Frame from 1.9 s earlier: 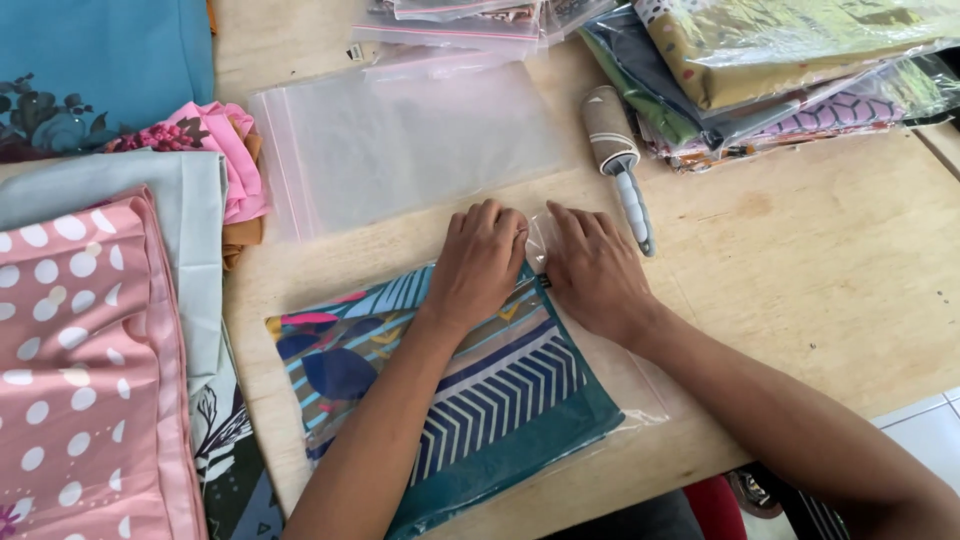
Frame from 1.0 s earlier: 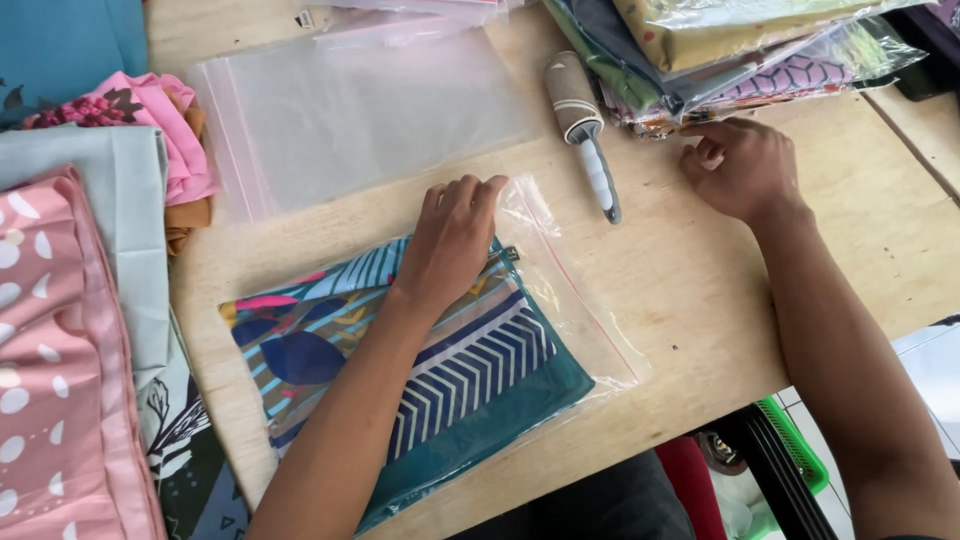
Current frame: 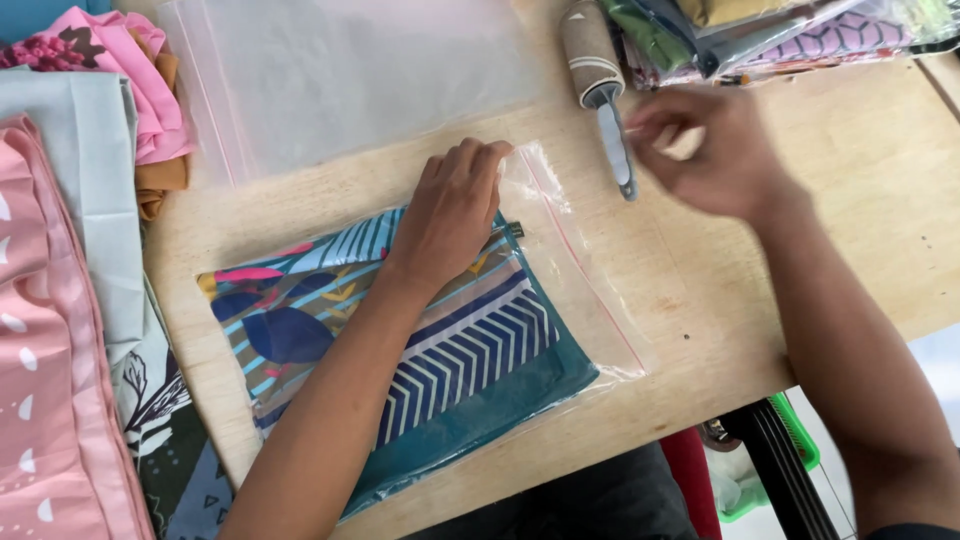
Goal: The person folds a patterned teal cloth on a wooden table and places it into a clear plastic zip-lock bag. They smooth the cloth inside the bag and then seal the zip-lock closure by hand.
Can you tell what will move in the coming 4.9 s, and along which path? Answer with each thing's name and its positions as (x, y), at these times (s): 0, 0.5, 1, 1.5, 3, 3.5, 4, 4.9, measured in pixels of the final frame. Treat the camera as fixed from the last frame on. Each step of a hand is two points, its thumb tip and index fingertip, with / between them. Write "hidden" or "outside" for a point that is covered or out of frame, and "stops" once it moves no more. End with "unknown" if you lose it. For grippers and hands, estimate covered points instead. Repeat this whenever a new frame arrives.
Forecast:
clear zip-lock bag with folded teal patterned cloth: (420, 322) (425, 327) (430, 331) (435, 330) stops
left hand: (493, 175)/(510, 150) (496, 187)/(509, 159) (523, 183)/(522, 173) (521, 180)/(522, 179) (512, 170)/(509, 170) (511, 171)/(507, 174) (507, 170)/(507, 161) (514, 181)/(513, 178)
right hand: (632, 137)/(628, 135) (533, 187)/(532, 172) (529, 185)/(530, 173) (535, 196)/(536, 187) (546, 212)/(548, 198) (541, 207)/(545, 198) (545, 208)/(547, 198) (531, 189)/(525, 195)

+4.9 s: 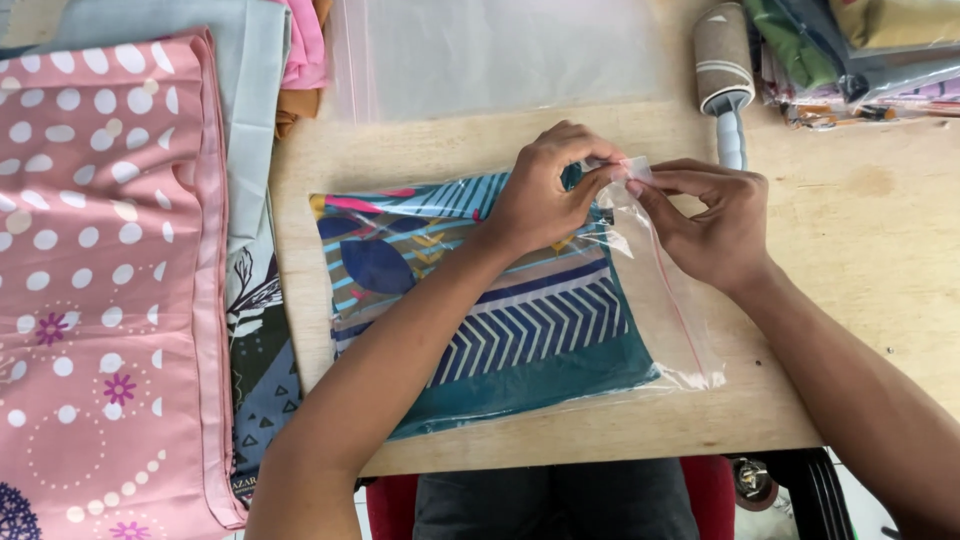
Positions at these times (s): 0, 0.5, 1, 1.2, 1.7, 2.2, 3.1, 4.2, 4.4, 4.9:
left hand: (626, 166)/(626, 163) (624, 159)/(624, 154) (625, 155)/(623, 155) (625, 156)/(624, 157) (632, 161)/(628, 159) (633, 162)/(632, 158) (635, 184)/(640, 160) (632, 175)/(602, 181) (630, 170)/(603, 175) (636, 167)/(619, 174)
right hand: (638, 179)/(632, 183) (651, 199)/(660, 190) (652, 198)/(654, 192) (642, 204)/(654, 178) (645, 196)/(649, 189) (645, 188)/(643, 185) (640, 195)/(643, 191) (648, 207)/(650, 199) (647, 208)/(647, 202) (644, 212)/(650, 230)

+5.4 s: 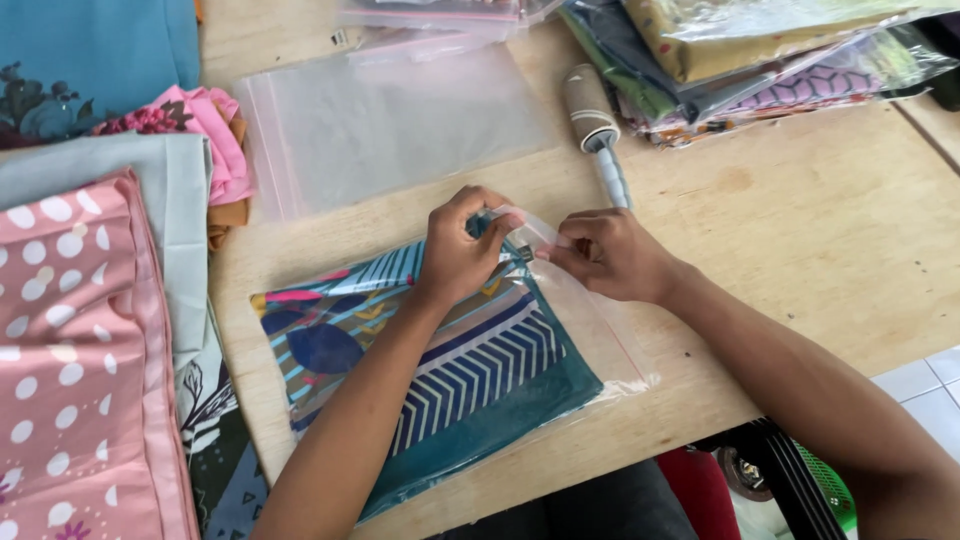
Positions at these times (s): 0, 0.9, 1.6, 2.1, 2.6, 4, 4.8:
left hand: (524, 213)/(514, 217) (528, 206)/(517, 214) (520, 215)/(504, 218) (508, 216)/(507, 219) (504, 206)/(494, 216) stops
right hand: (546, 250)/(573, 260) (549, 257)/(590, 267) (552, 255)/(587, 263) (602, 317)/(606, 310) (611, 335)/(623, 356) (630, 372)/(656, 399) (627, 367)/(678, 388)

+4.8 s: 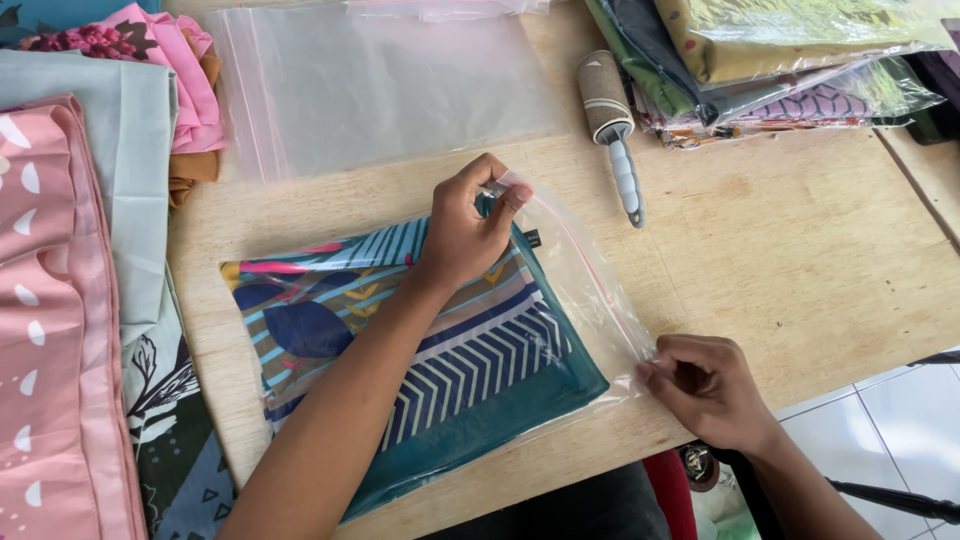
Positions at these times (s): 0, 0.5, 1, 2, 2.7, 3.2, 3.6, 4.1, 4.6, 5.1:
left hand: (527, 185)/(513, 199) (524, 187)/(509, 199) (524, 189)/(507, 200) (526, 190)/(507, 201) (529, 193)/(516, 202) (531, 197)/(519, 206) (529, 196)/(513, 204) (530, 199)/(516, 207) (532, 196)/(527, 201) (540, 192)/(534, 197)
right hand: (637, 366)/(689, 390) (635, 364)/(647, 384) (648, 360)/(638, 364) (624, 348)/(627, 368) (623, 348)/(618, 345) (620, 345)/(618, 347) (613, 339)/(620, 351) (604, 307)/(605, 324) (577, 253)/(601, 271) (572, 269)/(603, 270)

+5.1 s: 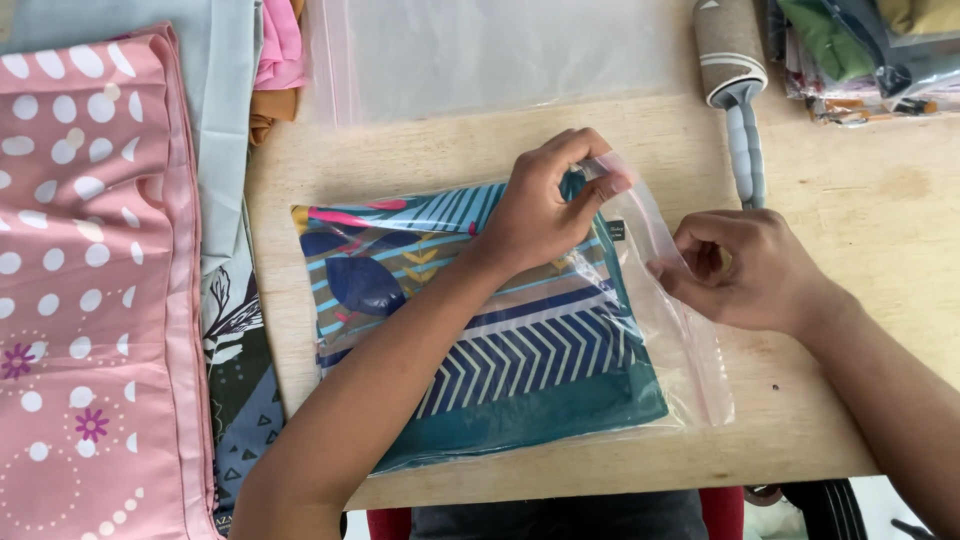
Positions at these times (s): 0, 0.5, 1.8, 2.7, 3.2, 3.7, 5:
left hand: (629, 178)/(621, 181) (634, 182)/(624, 180) (634, 182)/(593, 72) (622, 186)/(622, 184) (618, 193)/(622, 182) (620, 199)/(625, 180) (634, 196)/(624, 187)
right hand: (654, 267)/(693, 274) (660, 277)/(720, 291) (654, 255)/(674, 276) (646, 263)/(670, 280) (653, 244)/(658, 232) (647, 231)/(655, 209) (652, 235)/(677, 259)

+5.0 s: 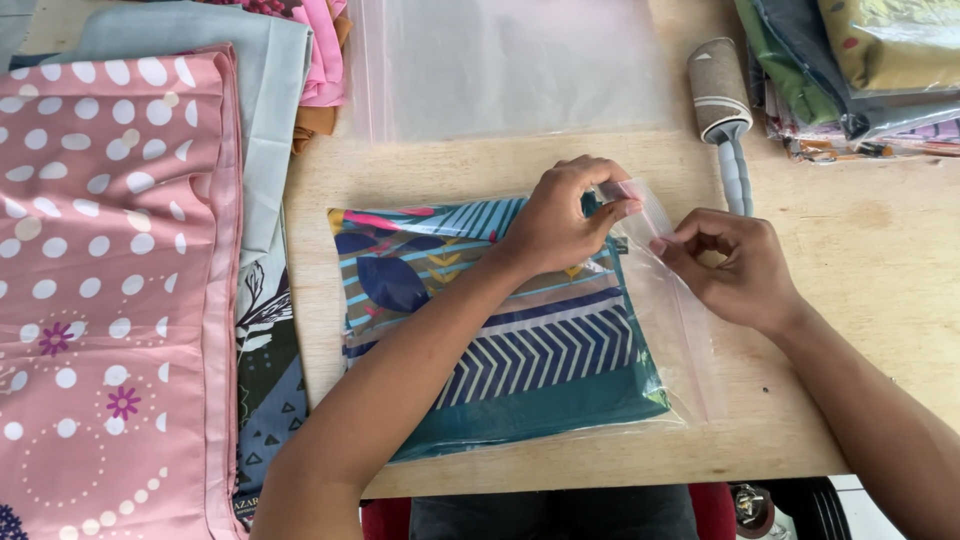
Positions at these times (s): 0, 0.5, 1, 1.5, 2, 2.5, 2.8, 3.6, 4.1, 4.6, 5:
right hand: (654, 245)/(677, 266) (656, 253)/(671, 268) (668, 254)/(683, 270) (690, 288)/(694, 309) (679, 316)/(692, 317) (679, 326)/(687, 330) (696, 357)/(699, 375) (699, 361)/(696, 367) (695, 362)/(687, 364) (691, 349)/(688, 345) (688, 344)/(686, 347)

